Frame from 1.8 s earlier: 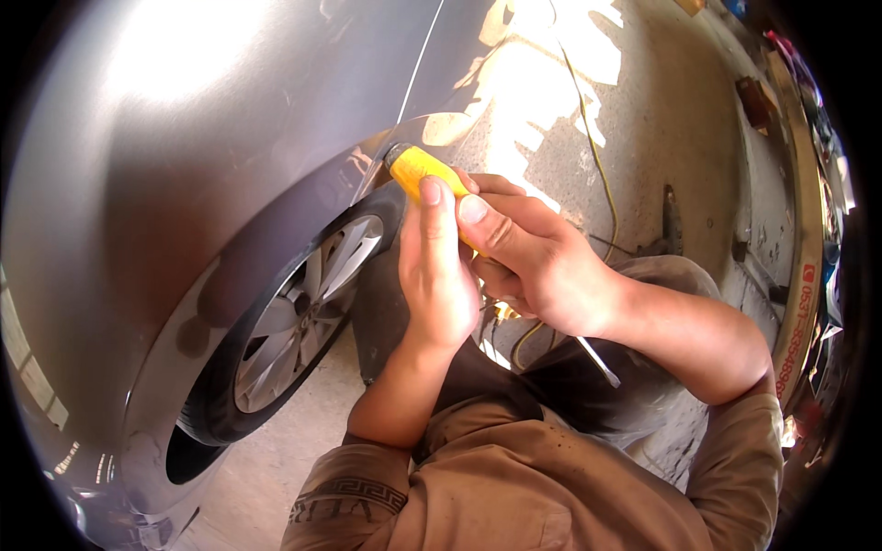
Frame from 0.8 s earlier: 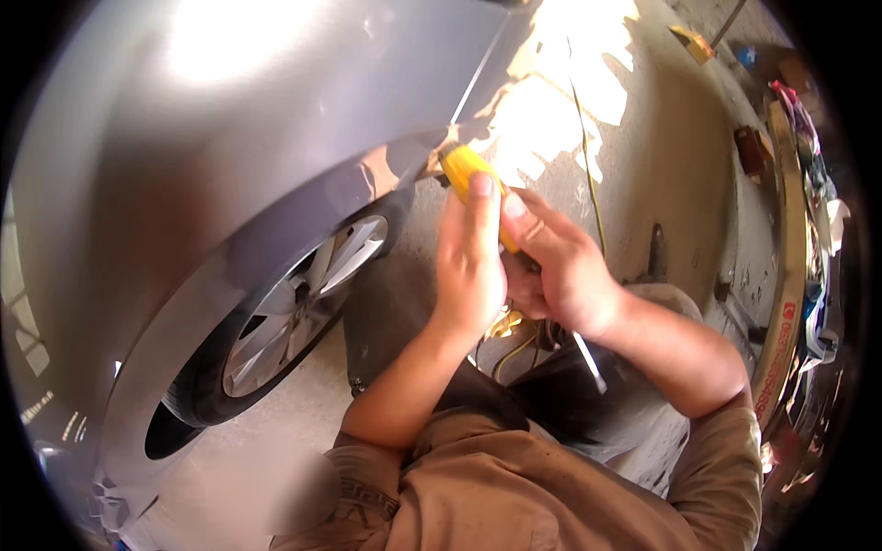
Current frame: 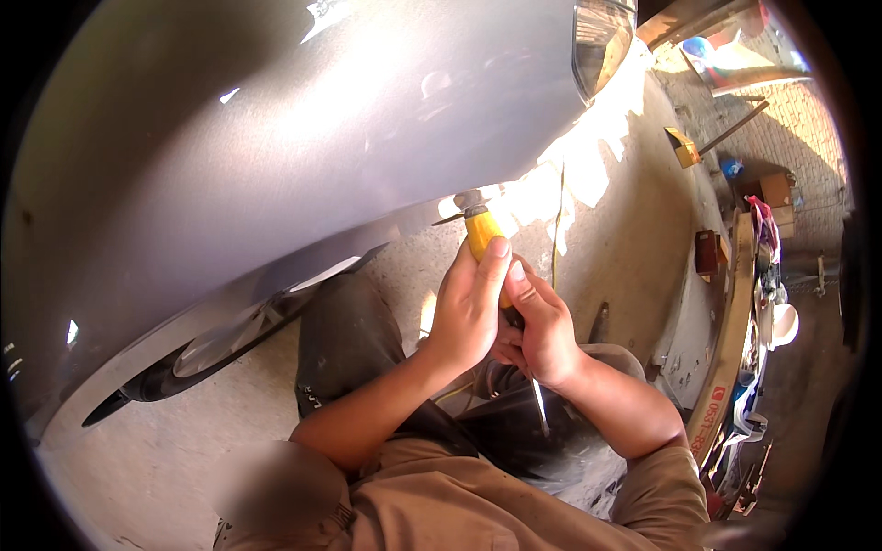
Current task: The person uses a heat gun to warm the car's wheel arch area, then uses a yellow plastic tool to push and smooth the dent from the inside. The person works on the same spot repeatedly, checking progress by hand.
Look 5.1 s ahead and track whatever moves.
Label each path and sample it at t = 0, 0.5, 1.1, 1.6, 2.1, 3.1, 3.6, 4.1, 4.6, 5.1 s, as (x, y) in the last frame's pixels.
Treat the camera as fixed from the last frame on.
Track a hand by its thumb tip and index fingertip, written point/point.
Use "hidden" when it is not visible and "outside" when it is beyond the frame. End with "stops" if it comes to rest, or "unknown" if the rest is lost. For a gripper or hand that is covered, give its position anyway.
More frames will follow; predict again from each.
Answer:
yellow-handled screwdriver: (503, 292) (498, 300) (493, 298) (483, 298) (462, 302) (456, 300) (461, 299) (455, 301) (481, 291) (475, 292)
left hand: (494, 243)/(511, 251) (486, 252)/(505, 262) (482, 249)/(503, 260) (469, 243)/(495, 257) (442, 237)/(475, 258) (436, 235)/(470, 256) (448, 234)/(480, 261) (446, 232)/(472, 260) (458, 225)/(487, 246) (450, 223)/(479, 249)
right hand: (519, 255)/(481, 272) (513, 265)/(476, 287) (506, 262)/(467, 271) (495, 259)/(453, 265) (478, 266)/(430, 268) (473, 264)/(423, 264) (476, 263)/(428, 261) (469, 268)/(423, 273) (499, 257)/(454, 270) (499, 255)/(449, 265)

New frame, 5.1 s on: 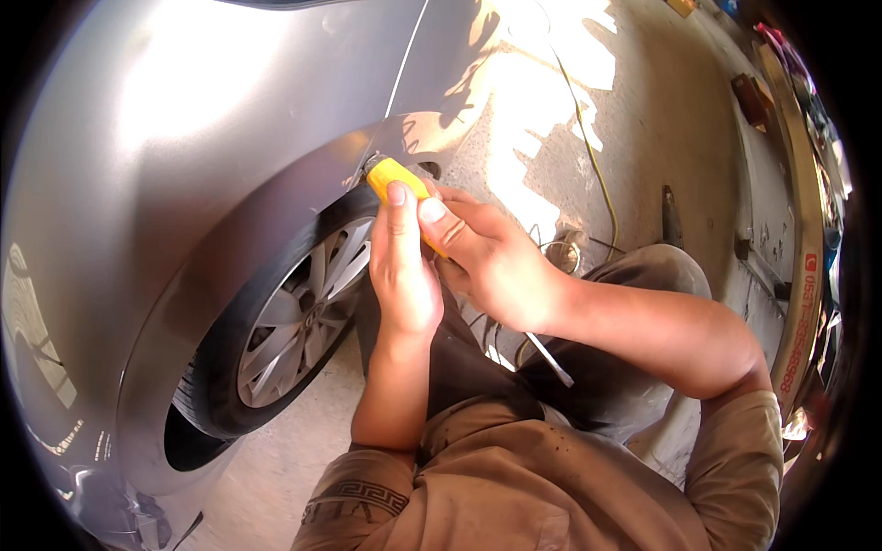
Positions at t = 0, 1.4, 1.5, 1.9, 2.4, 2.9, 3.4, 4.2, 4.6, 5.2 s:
yellow-handled screwdriver: (437, 244) (447, 233) (448, 232) (444, 246) (445, 249) (431, 256) (429, 266) (414, 263) (412, 265) (467, 252)
left hand: (375, 190)/(431, 196) (404, 168)/(456, 175) (406, 167)/(455, 175) (401, 184)/(446, 193) (399, 189)/(448, 183) (389, 190)/(436, 202) (390, 207)/(438, 216) (375, 202)/(423, 220) (372, 205)/(419, 213) (351, 188)/(343, 187)
right hand: (429, 198)/(402, 227) (448, 171)/(418, 214) (449, 170)/(424, 218) (440, 199)/(419, 226) (445, 202)/(434, 247) (432, 207)/(435, 272) (425, 227)/(410, 267) (404, 223)/(393, 262) (404, 231)/(390, 258) (454, 217)/(455, 271)

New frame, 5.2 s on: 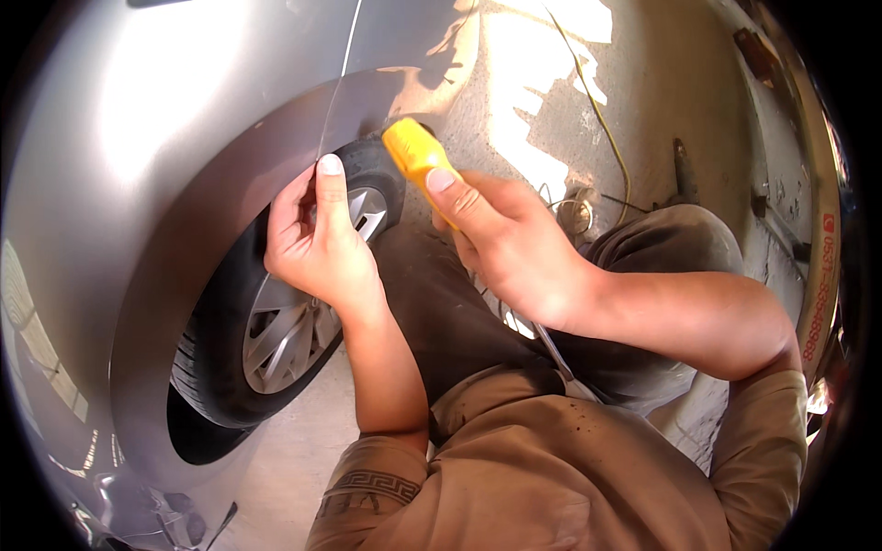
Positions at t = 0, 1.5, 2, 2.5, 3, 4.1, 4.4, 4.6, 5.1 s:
yellow-handled screwdriver: (455, 211) (473, 176) (472, 176) (478, 172) (508, 144) (582, 91) (538, 99) (497, 160) (495, 157)
left hand: (326, 158)/(319, 158) (340, 147)/(326, 163) (339, 134)/(328, 162) (338, 133)/(325, 158) (418, 201)/(417, 196) (383, 172)/(368, 121) (431, 201)/(413, 174) (397, 143)/(373, 142) (370, 116)/(357, 130)
right hand: (434, 173)/(446, 234) (467, 119)/(456, 189) (467, 123)/(456, 192) (474, 119)/(460, 190) (513, 81)/(481, 153) (593, 26)/(547, 85) (541, 35)/(506, 100) (464, 123)/(486, 170) (458, 133)/(484, 167)

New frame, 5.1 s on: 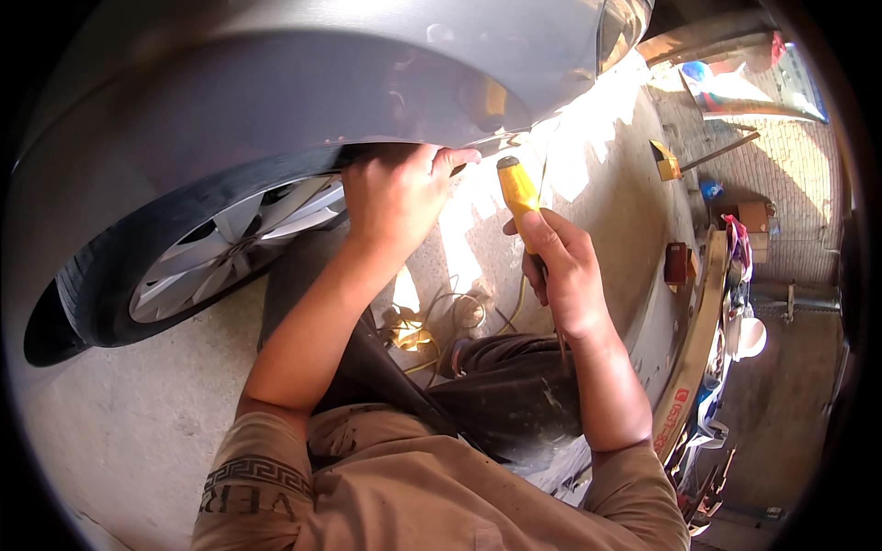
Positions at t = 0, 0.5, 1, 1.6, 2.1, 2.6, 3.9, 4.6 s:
yellow-handled screwdriver: (533, 241) (536, 238) (520, 232) (490, 230) (483, 235) (498, 231) (520, 230) (535, 239)
left hand: (471, 148)/(450, 146) (473, 155)/(442, 140) (465, 152)/(444, 133) (443, 194)/(440, 153) (442, 184)/(435, 149) (450, 164)/(437, 149) (446, 138)/(439, 133) (481, 135)/(466, 123)
right hand: (529, 212)/(512, 241) (526, 216)/(511, 242) (509, 213)/(499, 228) (477, 210)/(472, 231) (469, 213)/(471, 236) (486, 210)/(478, 228) (513, 206)/(497, 216) (530, 219)/(511, 237)

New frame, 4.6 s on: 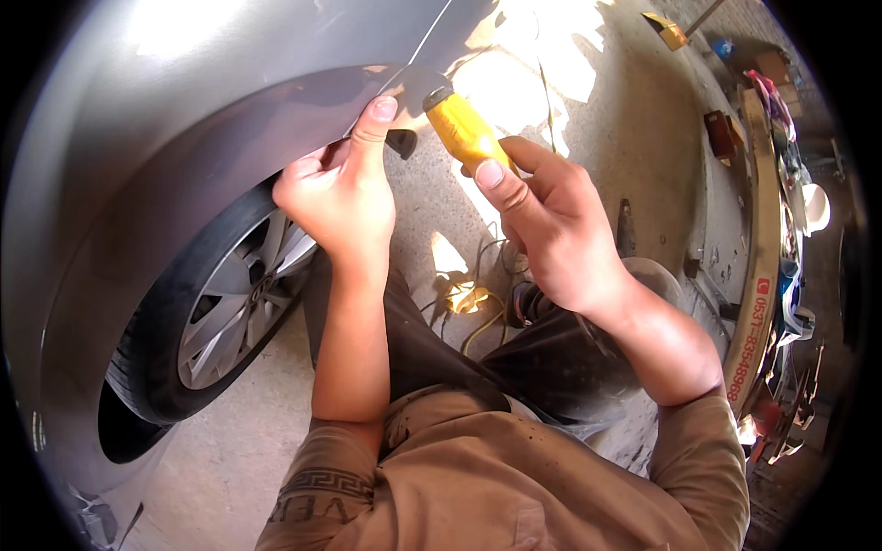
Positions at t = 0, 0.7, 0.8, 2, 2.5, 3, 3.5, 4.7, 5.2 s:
yellow-handled screwdriver: (503, 182) (522, 160) (530, 149) (574, 143) (558, 149) (496, 179) (476, 181) stops
left hand: (383, 96)/(363, 92) (443, 162)/(425, 117) (442, 149)/(422, 96) (393, 162)/(423, 113) (410, 157)/(432, 111) (431, 174)/(416, 141) (426, 172)/(386, 117) (408, 173)/(380, 120) (351, 137)/(361, 119)
right hand: (478, 165)/(481, 187) (497, 133)/(494, 166) (506, 125)/(498, 157) (580, 94)/(537, 122) (556, 105)/(522, 134) (472, 142)/(465, 170) (453, 153)/(451, 178) (448, 151)/(456, 180) (441, 156)/(454, 178)

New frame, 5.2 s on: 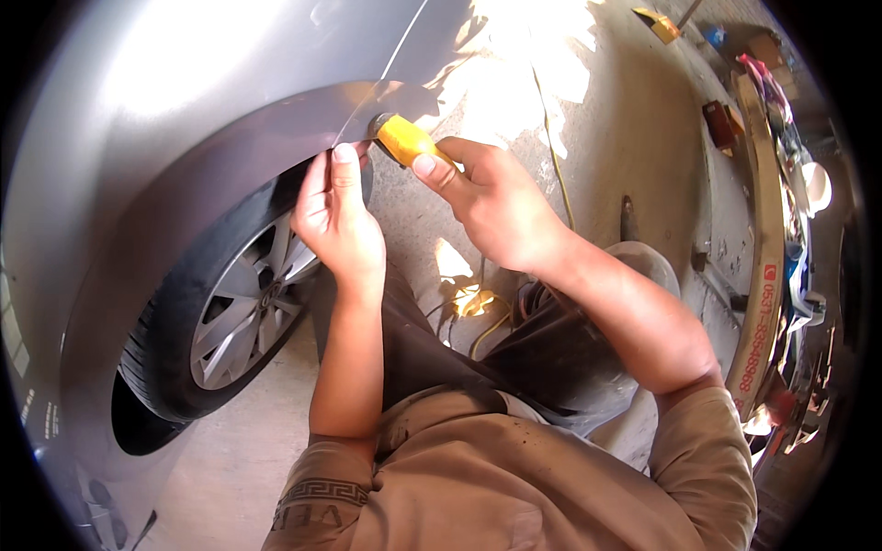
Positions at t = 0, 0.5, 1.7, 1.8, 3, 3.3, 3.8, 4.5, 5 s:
yellow-handled screwdriver: (456, 179) (451, 168) (451, 168) (447, 174) (420, 202) (419, 208) (418, 207) (430, 192) (435, 186)
left hand: (342, 149)/(352, 133) (340, 146)/(350, 140) (337, 164)/(338, 143) (338, 171)/(333, 145) (330, 165)/(329, 152) (327, 169)/(325, 150) (325, 186)/(321, 155) (339, 185)/(328, 153) (336, 185)/(327, 150)
right hand: (421, 161)/(438, 181) (420, 153)/(436, 178) (418, 151)/(433, 173) (417, 153)/(436, 179) (389, 179)/(409, 204) (388, 184)/(409, 208) (379, 186)/(405, 218) (393, 173)/(419, 210) (403, 166)/(429, 209)

